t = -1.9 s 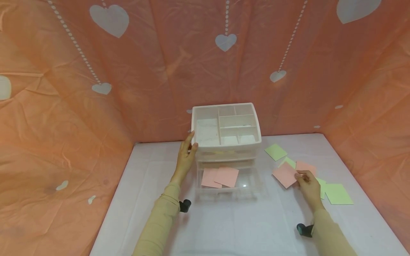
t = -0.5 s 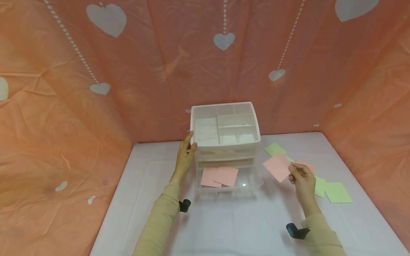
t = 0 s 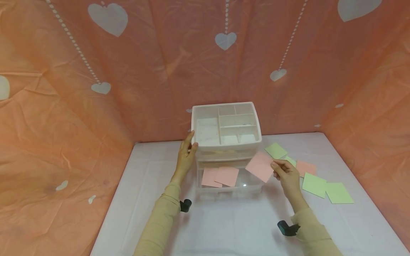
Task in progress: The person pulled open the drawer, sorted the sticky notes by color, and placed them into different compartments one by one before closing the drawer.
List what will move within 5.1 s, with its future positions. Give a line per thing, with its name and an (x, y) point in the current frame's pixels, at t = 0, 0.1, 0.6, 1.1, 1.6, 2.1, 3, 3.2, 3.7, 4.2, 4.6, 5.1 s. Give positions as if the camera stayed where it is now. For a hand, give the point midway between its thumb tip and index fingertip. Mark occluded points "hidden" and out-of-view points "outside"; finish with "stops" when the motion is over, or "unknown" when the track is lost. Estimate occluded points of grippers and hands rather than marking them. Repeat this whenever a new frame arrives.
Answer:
pink sticky note: (261, 166) (257, 166) (247, 169) (240, 174) (239, 175) stops
pink sticky note: (306, 169) (306, 169) (306, 169) (306, 169) (306, 169) (306, 169) (306, 169) (306, 169) (305, 168) (303, 168) (307, 169) (295, 169)
right hand: (270, 162) (266, 161) (253, 162) (243, 166) (243, 168) (244, 166) (252, 165) (260, 163) (289, 162) (299, 169) (306, 174) (298, 172)

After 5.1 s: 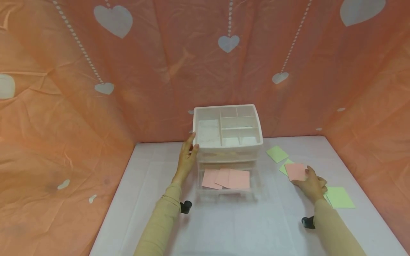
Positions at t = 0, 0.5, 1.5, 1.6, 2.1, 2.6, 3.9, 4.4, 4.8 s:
pink sticky note: (296, 172) (294, 173) (288, 169) (286, 169) (288, 168) (288, 168) (248, 173) (241, 176) (241, 176)
right hand: (299, 174) (298, 179) (294, 170) (294, 170) (296, 169) (296, 168) (256, 169) (248, 173) (248, 172)

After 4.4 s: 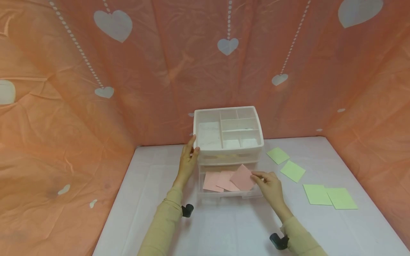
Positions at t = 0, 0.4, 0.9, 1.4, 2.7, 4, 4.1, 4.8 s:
clear plastic drawer: (230, 184) (230, 184) (230, 184) (230, 184) (229, 183) (228, 170) stops
right hand: (249, 175) (249, 174) (252, 174) (254, 177) (233, 191) (226, 175) (226, 175) (229, 177)

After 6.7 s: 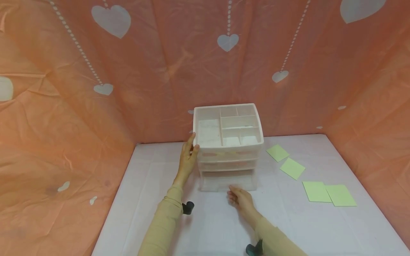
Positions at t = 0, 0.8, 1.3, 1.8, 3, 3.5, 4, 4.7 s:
right hand: (227, 187) (228, 190) (227, 190) (229, 195) (261, 182) (293, 176) (314, 185) (320, 195)

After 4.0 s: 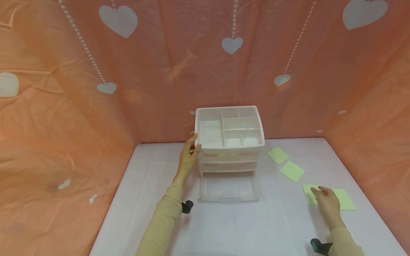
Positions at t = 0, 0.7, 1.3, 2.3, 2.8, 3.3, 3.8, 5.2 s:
green sticky note: (313, 194) (315, 194) (314, 196) (313, 197) (310, 192) (297, 183) (275, 180) (229, 179)
right hand: (314, 188) (319, 197) (317, 201) (324, 200) (318, 194) (304, 185) (283, 181) (236, 177)

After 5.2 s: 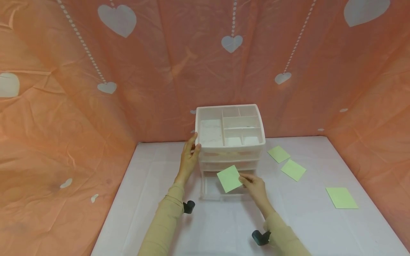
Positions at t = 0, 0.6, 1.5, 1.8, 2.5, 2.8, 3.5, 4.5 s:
green sticky note: (230, 178) (222, 179) (218, 185) stops
right hand: (237, 177) (229, 178) (225, 184) (225, 184) (233, 178) (242, 176) (287, 172) (358, 206)

